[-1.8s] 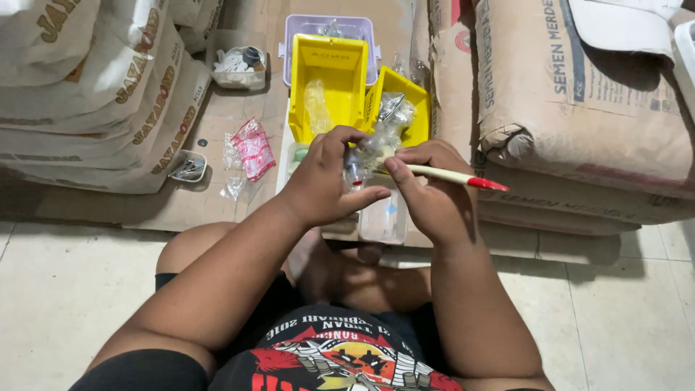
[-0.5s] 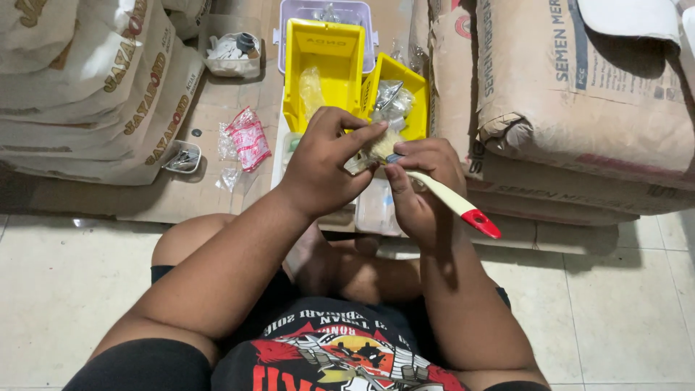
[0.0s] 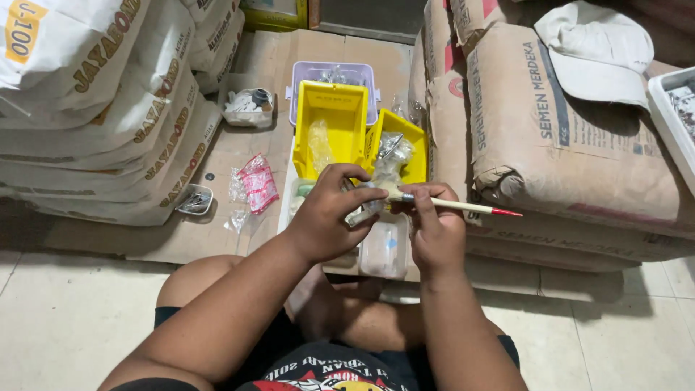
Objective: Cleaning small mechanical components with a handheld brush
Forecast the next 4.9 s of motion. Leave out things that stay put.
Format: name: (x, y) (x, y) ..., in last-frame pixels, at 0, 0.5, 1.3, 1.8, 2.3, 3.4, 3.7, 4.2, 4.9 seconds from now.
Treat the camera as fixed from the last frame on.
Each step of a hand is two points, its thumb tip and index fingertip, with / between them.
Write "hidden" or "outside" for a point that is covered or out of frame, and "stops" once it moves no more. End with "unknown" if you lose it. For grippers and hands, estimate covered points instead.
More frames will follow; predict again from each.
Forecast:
cream paintbrush with red tip: (447, 203) (450, 217) (452, 220) (435, 214) (446, 217) (443, 218) (444, 217) (447, 215) (383, 239)
small plastic-wrapped faucet valve: (371, 202) (378, 204) (369, 209) (359, 212) (369, 212) (366, 206) (365, 210) (362, 211) (356, 195)
left hand: (374, 215)/(385, 194) (388, 222)/(379, 183) (375, 234)/(373, 171) (364, 239)/(364, 173) (372, 240)/(368, 193) (377, 236)/(375, 189) (376, 242)/(374, 196) (363, 239)/(356, 191) (362, 217)/(352, 180)
right hand: (421, 191)/(414, 199) (428, 195)/(423, 204) (418, 207)/(406, 213) (403, 207)/(400, 216) (412, 208)/(404, 215) (417, 206)/(411, 213) (419, 202)/(411, 211) (412, 198)/(407, 209) (357, 214)/(365, 213)

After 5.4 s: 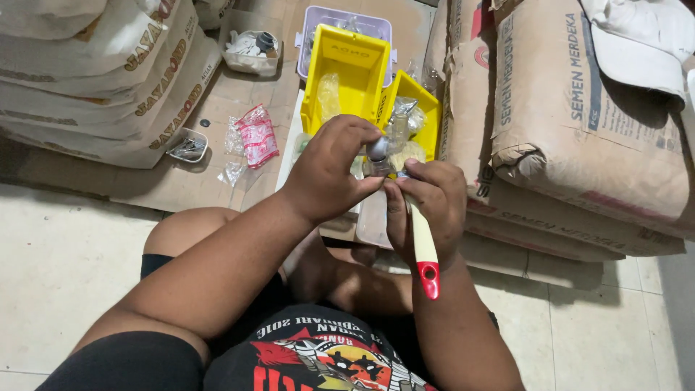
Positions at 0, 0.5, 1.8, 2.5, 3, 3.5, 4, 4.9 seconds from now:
cream paintbrush with red tip: (418, 220) (456, 207) (466, 176) (481, 175) (455, 178) (439, 206) (421, 233) (437, 230)
small plastic-wrapped faucet valve: (381, 153) (382, 162) (385, 170) (386, 168) (378, 176) (372, 190) (358, 207) (379, 199)
left hand: (385, 169)/(378, 137) (381, 173)/(379, 147) (388, 190)/(379, 153) (386, 190)/(381, 149) (374, 190)/(375, 164) (366, 204)/(377, 165) (359, 223)/(358, 193) (372, 207)/(379, 189)
right hand: (388, 182)/(400, 182) (419, 182)/(422, 189) (448, 165)/(450, 170) (448, 162)/(452, 168) (413, 171)/(424, 170) (406, 183)/(405, 188) (391, 208)/(390, 210) (405, 211)/(423, 194)

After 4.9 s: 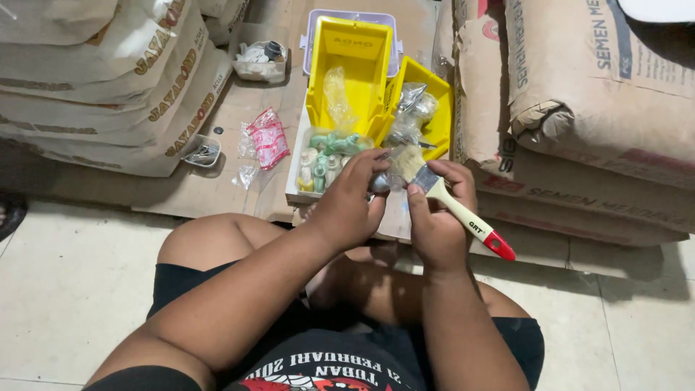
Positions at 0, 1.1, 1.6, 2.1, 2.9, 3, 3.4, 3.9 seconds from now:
cream paintbrush with red tip: (452, 203) (443, 224) (442, 222) (437, 230) (446, 242) (434, 239) (447, 243) (448, 255)
small plastic-wrapped faucet valve: (387, 177) (385, 193) (389, 189) (387, 194) (391, 199) (389, 199) (391, 202) (398, 202)
left hand: (380, 187)/(385, 165) (383, 205)/(387, 185) (381, 200)/(387, 180) (379, 205)/(387, 188) (383, 212)/(389, 199) (382, 210)/(387, 198) (387, 211)/(393, 198) (393, 211)/(399, 199)
right hand: (415, 186)/(433, 165) (409, 202)/(421, 188) (408, 199)/(420, 184) (406, 204)/(419, 197) (414, 213)/(425, 207) (409, 215)/(418, 210) (414, 215)/(427, 213) (418, 224)/(435, 223)

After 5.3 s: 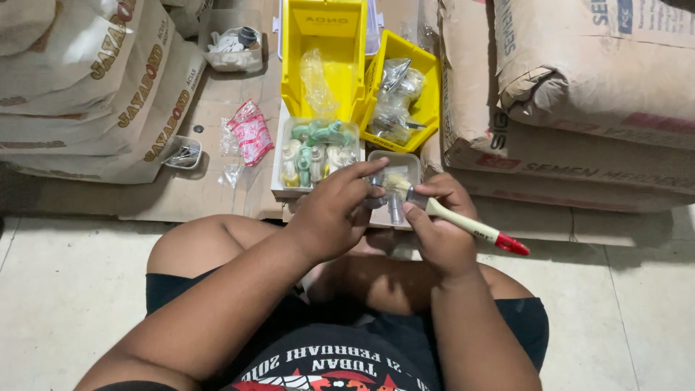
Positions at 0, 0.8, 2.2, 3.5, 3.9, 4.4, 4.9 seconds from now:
cream paintbrush with red tip: (454, 217) (442, 224) (439, 220) (469, 212) (457, 206) (460, 207) (466, 207)
small plastic-wrapped faucet valve: (384, 195) (383, 198) (365, 175) (372, 179) (370, 178) (371, 182) (374, 184)
left hand: (374, 198)/(381, 194) (384, 199)/(377, 202) (369, 184)/(359, 156) (372, 193)/(371, 161) (374, 192)/(372, 160) (374, 193)/(377, 159) (374, 197)/(380, 166)
right hand: (408, 201)/(421, 190) (400, 205)/(401, 202) (406, 193)/(420, 190) (423, 194)/(439, 182) (422, 190)/(435, 178) (421, 188)/(435, 173) (421, 183)/(434, 169)

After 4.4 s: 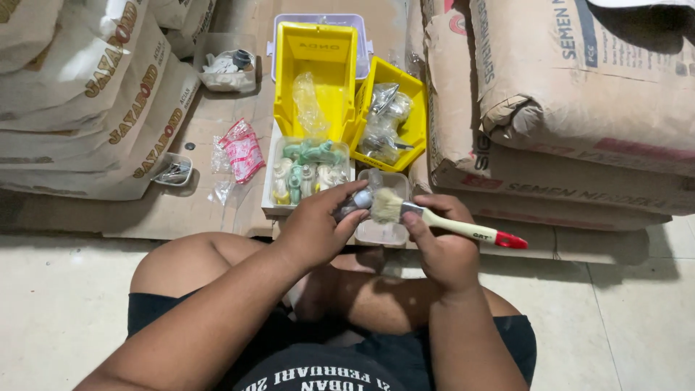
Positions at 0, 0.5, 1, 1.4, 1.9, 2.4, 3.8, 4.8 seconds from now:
cream paintbrush with red tip: (447, 224) (453, 224) (456, 220) (445, 227) (435, 228) (433, 220) (411, 260) (429, 241)
small plastic-wrapped faucet valve: (362, 200) (365, 202) (366, 208) (353, 216) (347, 212) (342, 213) (338, 243) (336, 227)
left hand: (365, 210)/(368, 178) (365, 215)/(370, 184) (368, 224)/(369, 193) (364, 227)/(362, 199) (355, 222)/(357, 193) (345, 218)/(354, 197) (341, 199)/(350, 211) (340, 192)/(344, 189)
right hand: (410, 206)/(423, 192) (410, 200)/(423, 187) (413, 210)/(423, 197) (406, 215)/(415, 200) (399, 212)/(410, 197) (399, 207)/(409, 190) (373, 240)/(380, 226) (383, 221)/(406, 210)

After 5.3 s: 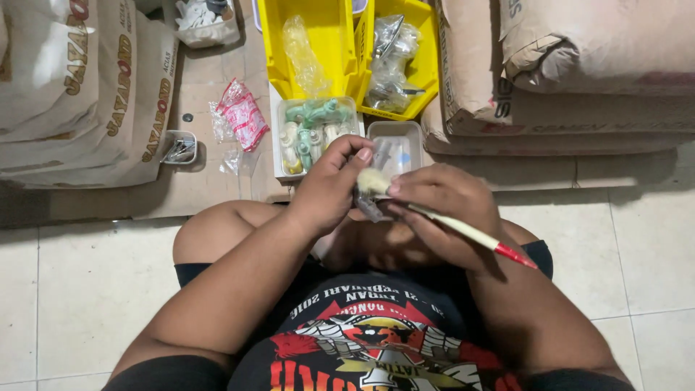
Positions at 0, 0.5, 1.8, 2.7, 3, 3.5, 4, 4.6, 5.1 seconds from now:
cream paintbrush with red tip: (445, 220) (477, 164) (461, 197) (453, 224) (458, 221) (471, 214) (454, 209) (441, 195) (446, 203)
small plastic-wrapped faucet valve: (366, 195) (360, 154) (369, 161) (369, 177) (374, 182) (372, 174) (375, 176) (366, 166) (369, 165)
left hand: (367, 148)/(376, 144) (374, 145)/(362, 117) (391, 173)/(380, 131) (389, 187)/(384, 156) (392, 189)/(382, 157) (387, 186)/(378, 154) (387, 188)/(382, 157) (382, 181)/(372, 149) (384, 180)/(374, 139)
right hand: (403, 197)/(401, 180) (416, 148)/(423, 132) (418, 180)/(418, 173) (409, 199)/(412, 190) (417, 198)/(415, 192) (417, 191)/(419, 184) (408, 184)/(412, 178) (401, 176)/(398, 166) (397, 173)/(398, 159)

